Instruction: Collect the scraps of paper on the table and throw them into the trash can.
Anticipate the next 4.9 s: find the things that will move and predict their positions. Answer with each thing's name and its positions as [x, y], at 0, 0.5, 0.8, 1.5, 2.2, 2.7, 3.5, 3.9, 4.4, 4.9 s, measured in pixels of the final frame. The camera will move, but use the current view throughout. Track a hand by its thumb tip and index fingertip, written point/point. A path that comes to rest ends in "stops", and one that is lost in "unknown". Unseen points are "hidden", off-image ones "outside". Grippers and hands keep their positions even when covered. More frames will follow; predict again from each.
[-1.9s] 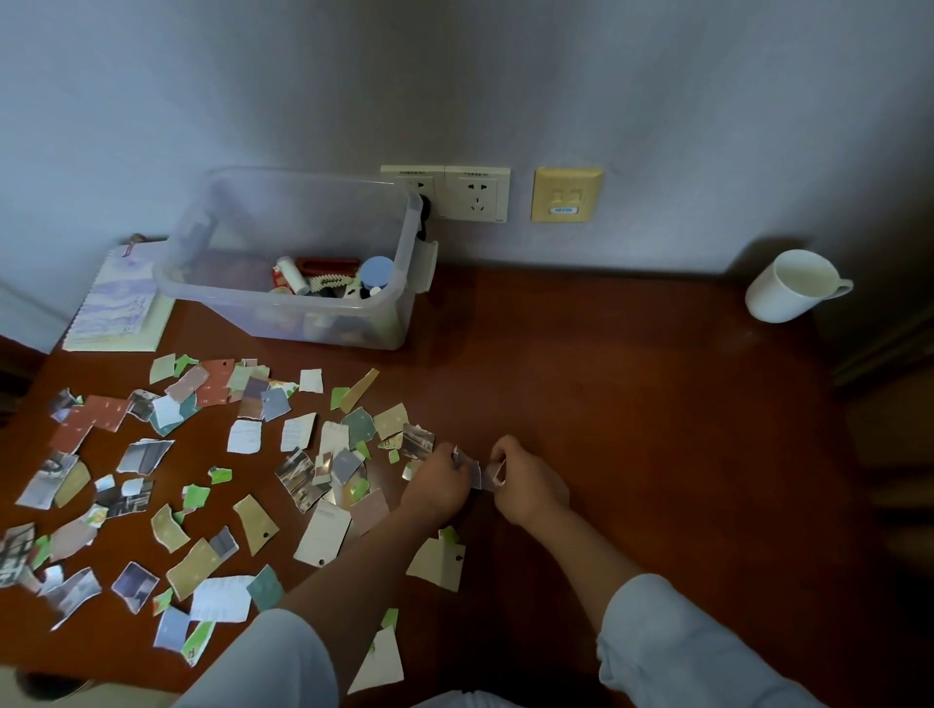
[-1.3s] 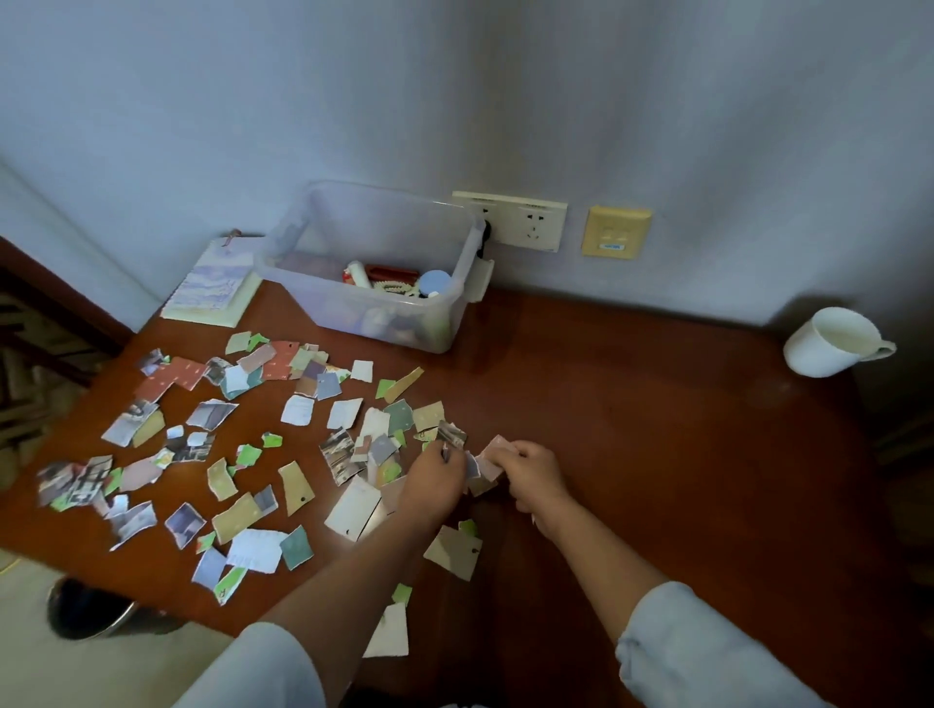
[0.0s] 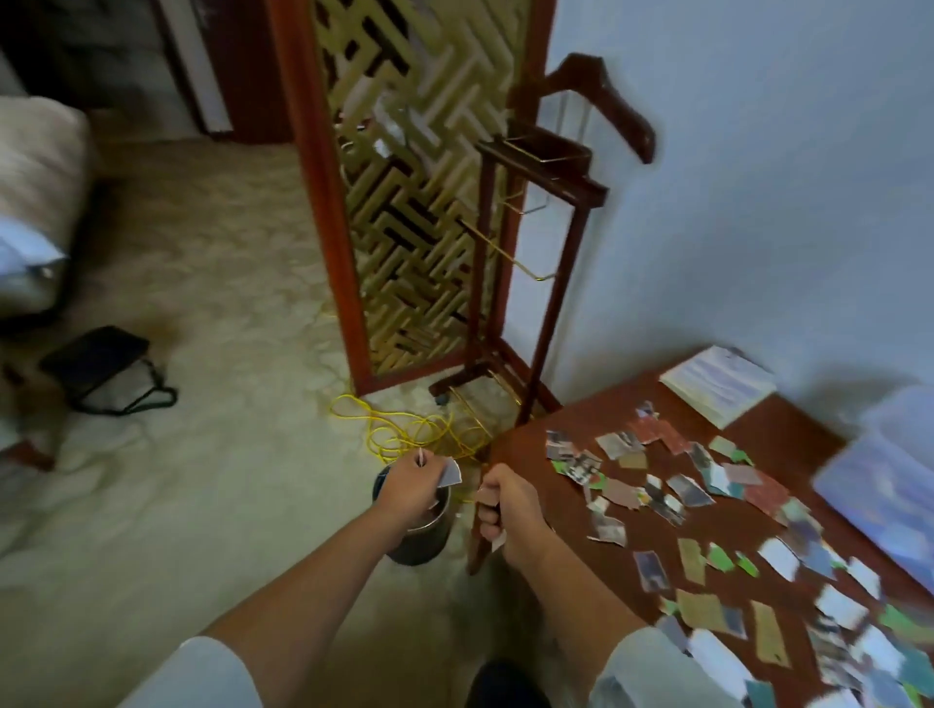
bunch of gray and purple paper scraps: [447, 472] [374, 428] [385, 421] hidden hidden hidden hidden hidden hidden hidden
bunch of pink and tan paper scraps: [489, 499] [408, 427] [413, 426] hidden hidden hidden hidden hidden hidden hidden
left hand: [442, 460]/[438, 472] [369, 420]/[371, 427] [381, 418]/[381, 421] [398, 461]/[397, 472] [425, 368]/[425, 365] [519, 346]/[513, 339] [828, 598]/[827, 606] [921, 661]/[918, 667] outside outside
right hand: [484, 488]/[494, 487] [406, 422]/[410, 419] [414, 419]/[412, 422] [421, 464]/[412, 473] [440, 376]/[437, 373] [536, 360]/[531, 357] [891, 680]/[881, 672] outside outside outside

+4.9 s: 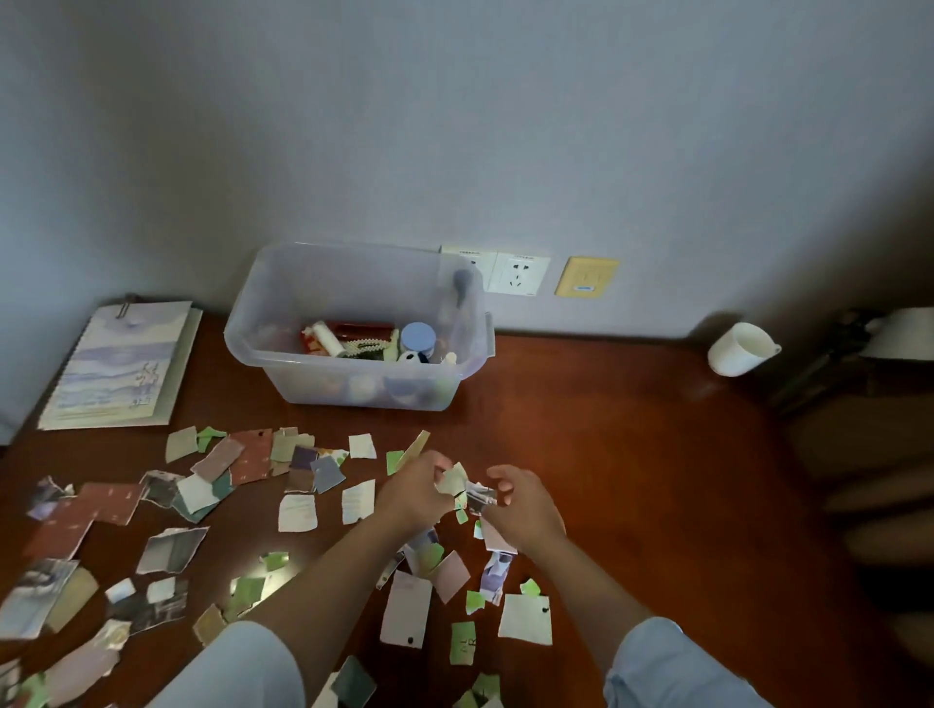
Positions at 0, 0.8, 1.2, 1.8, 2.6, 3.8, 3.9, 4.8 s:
bunch of white, purple and pink paper scraps: [451, 479] [456, 484] [459, 479] [457, 497] hidden [463, 511] [461, 508] hidden
bunch of green, cream and printed paper scraps: [482, 495] [482, 489] [513, 486] [475, 493] [518, 493] [521, 532] [546, 507] [534, 511]
left hand: [452, 501]/[452, 470] [446, 479]/[458, 456] [449, 463]/[461, 466] [464, 496]/[457, 484] [459, 489]/[471, 483] [466, 502]/[465, 498] [467, 506]/[463, 501] [476, 483]/[489, 500]
right hand: [484, 505]/[486, 469] [480, 491]/[481, 481] [510, 468]/[503, 473] [472, 495]/[464, 487] [515, 494]/[506, 490] [525, 521]/[524, 509] [532, 513]/[533, 496] [518, 516]/[514, 522]

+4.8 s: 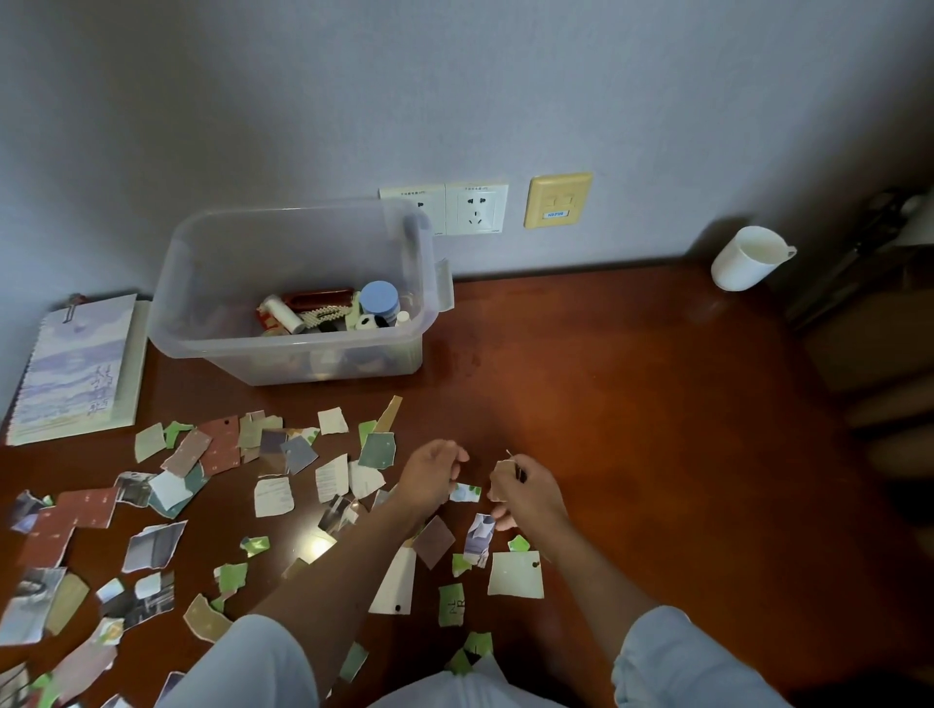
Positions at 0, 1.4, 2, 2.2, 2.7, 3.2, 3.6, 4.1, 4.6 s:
bunch of white, purple and pink paper scraps: hidden hidden [482, 533] [486, 538] [444, 547] [400, 576] [393, 565] [395, 567] [401, 580]
bunch of green, cream and printed paper scraps: [515, 469] [547, 523] [517, 547] [516, 564] [509, 574] [478, 586] [465, 566] [451, 575] [450, 575]
left hand: [451, 447]/[465, 464] [472, 512]/[482, 513] [489, 538]/[468, 522] [489, 542]/[475, 535] [434, 548]/[444, 553] [399, 576]/[410, 584] [409, 579]/[384, 558] [412, 590]/[367, 566] [396, 593]/[394, 599]
right hand: [500, 476]/[495, 482] [522, 531]/[517, 531] [506, 565]/[515, 535] [504, 556]/[518, 554] [510, 578]/[494, 561] [481, 595]/[451, 582] [444, 578]/[461, 584] [449, 612]/[448, 573] [451, 611]/[452, 580]

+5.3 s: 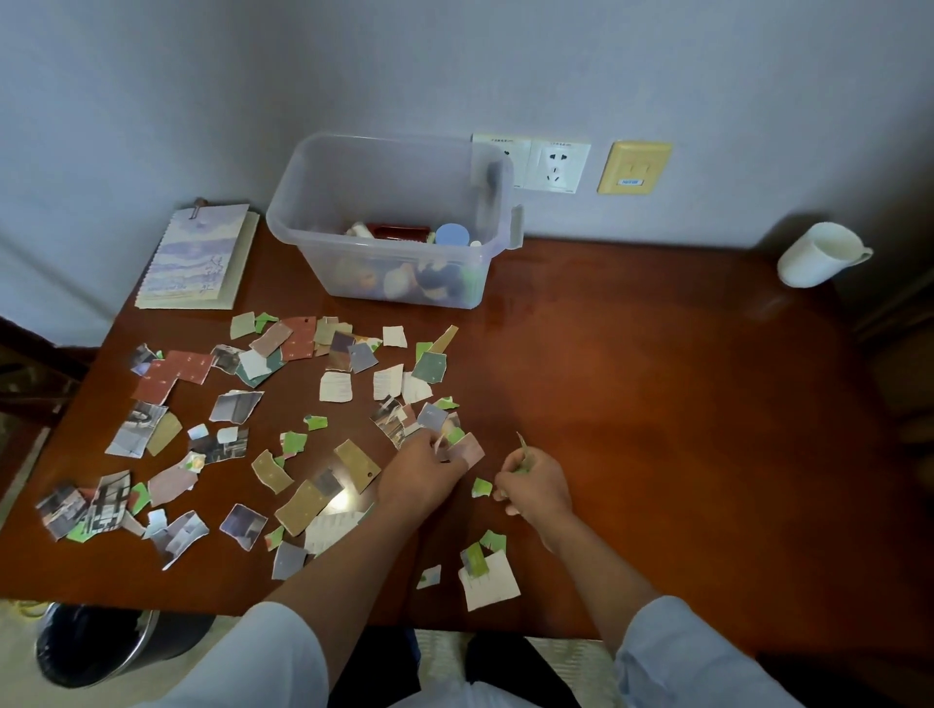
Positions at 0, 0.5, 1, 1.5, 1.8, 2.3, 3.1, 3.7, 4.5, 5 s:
bunch of white, purple and pink paper scraps: [442, 441] [459, 439] [453, 440] [427, 444] [425, 450] [422, 450] [463, 467] [484, 476] [444, 483] [282, 521]
bunch of green, cream and printed paper scraps: [522, 457] [505, 470] [489, 471] [483, 476] [481, 480] [484, 483] [516, 467] [533, 476] [501, 497] [364, 505]
left hand: [466, 451]/[447, 445] [467, 442]/[449, 427] [464, 448]/[453, 456] [435, 464]/[439, 473] [422, 448]/[436, 476] [435, 456]/[440, 478] [474, 482]/[468, 481] [486, 487]/[476, 472] [469, 488]/[464, 503] [318, 500]/[315, 521]
right hand: [505, 482]/[502, 474] [486, 488]/[488, 475] [484, 491]/[482, 482] [491, 489]/[479, 488] [488, 490]/[476, 484] [484, 491]/[478, 481] [498, 482]/[499, 476] [509, 492]/[513, 486] [496, 516]/[507, 519] [362, 500]/[362, 503]

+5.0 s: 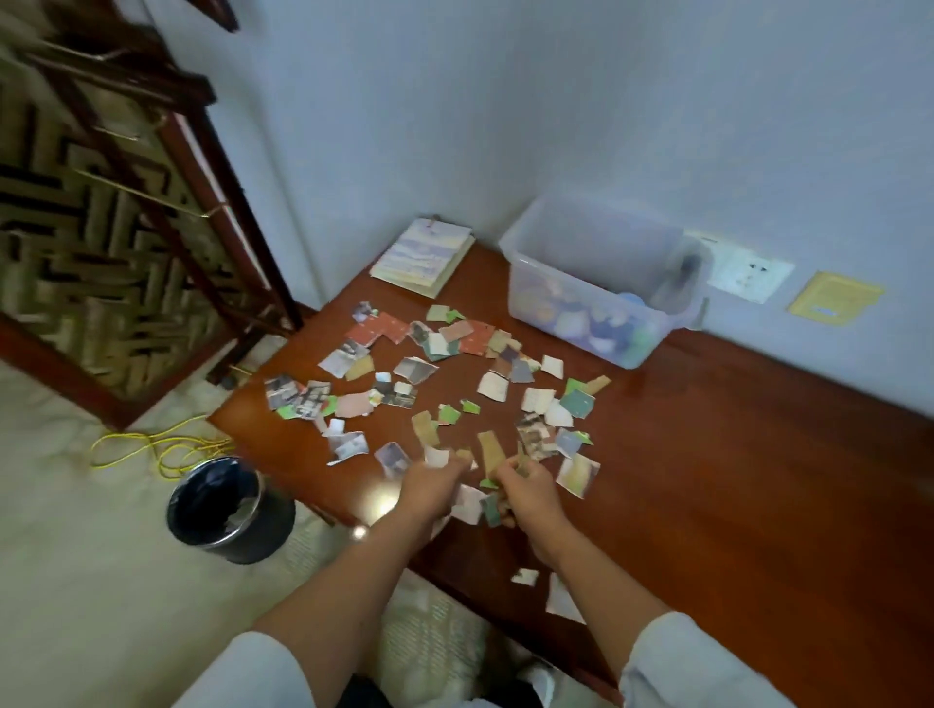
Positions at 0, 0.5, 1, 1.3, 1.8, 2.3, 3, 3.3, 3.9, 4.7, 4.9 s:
bunch of white, purple and pink paper scraps: [441, 458] [124, 463] outside [15, 482] [153, 486] [195, 478] hidden hidden hidden hidden hidden
bunch of green, cream and printed paper scraps: [499, 479] [208, 459] [67, 481] [87, 457] [190, 472] [202, 467] hidden hidden hidden hidden hidden
left hand: [470, 457]/[463, 471] [160, 447]/[159, 461] [8, 483]/[19, 495] [42, 462]/[38, 479] [171, 473]/[173, 488] [177, 469]/[188, 488] [115, 395]/[111, 397] [159, 391]/[153, 394] [366, 471]/[372, 473] [531, 573]/[539, 548] [533, 571]/[535, 558]
right hand: [496, 475]/[500, 476] [202, 460]/[201, 467] [67, 482]/[67, 486] [94, 457]/[83, 459] [188, 473]/[184, 475] [216, 465]/[203, 464] [131, 409]/[140, 401] [163, 422]/[168, 408] [393, 511]/[399, 499] [557, 597]/[608, 589] [552, 588]/[609, 583]

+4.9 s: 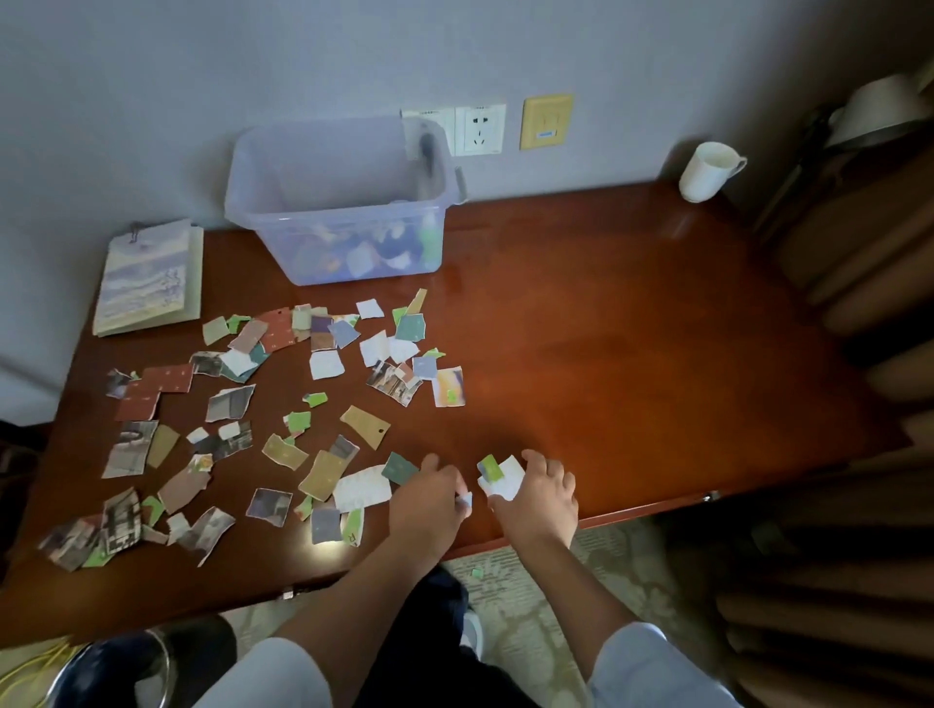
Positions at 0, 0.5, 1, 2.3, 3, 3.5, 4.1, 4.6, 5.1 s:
bunch of white, green and blue paper scraps: [464, 502] [459, 461] [485, 455] [421, 366] [408, 345] hidden hidden [383, 310] [397, 316]
bunch of white, yellow and teal paper scraps: [504, 479] [505, 480] [502, 472] [450, 387] [448, 369] [431, 332] [412, 330] [432, 310] [422, 301]
left hand: [469, 490]/[464, 478] [459, 459]/[472, 457] [484, 450]/[481, 441] [423, 365]/[413, 352] [414, 343]/[408, 352] [386, 321]/[394, 320] [367, 309]/[382, 315] [398, 306]/[391, 298] [403, 314]/[393, 303]
right hand: [492, 489]/[529, 449] [525, 478]/[518, 455] [521, 473]/[509, 451] [451, 391]/[458, 363] [456, 358]/[446, 348] [426, 329]/[435, 332] [405, 325]/[425, 322] [428, 304]/[421, 302] [416, 306]/[421, 284]

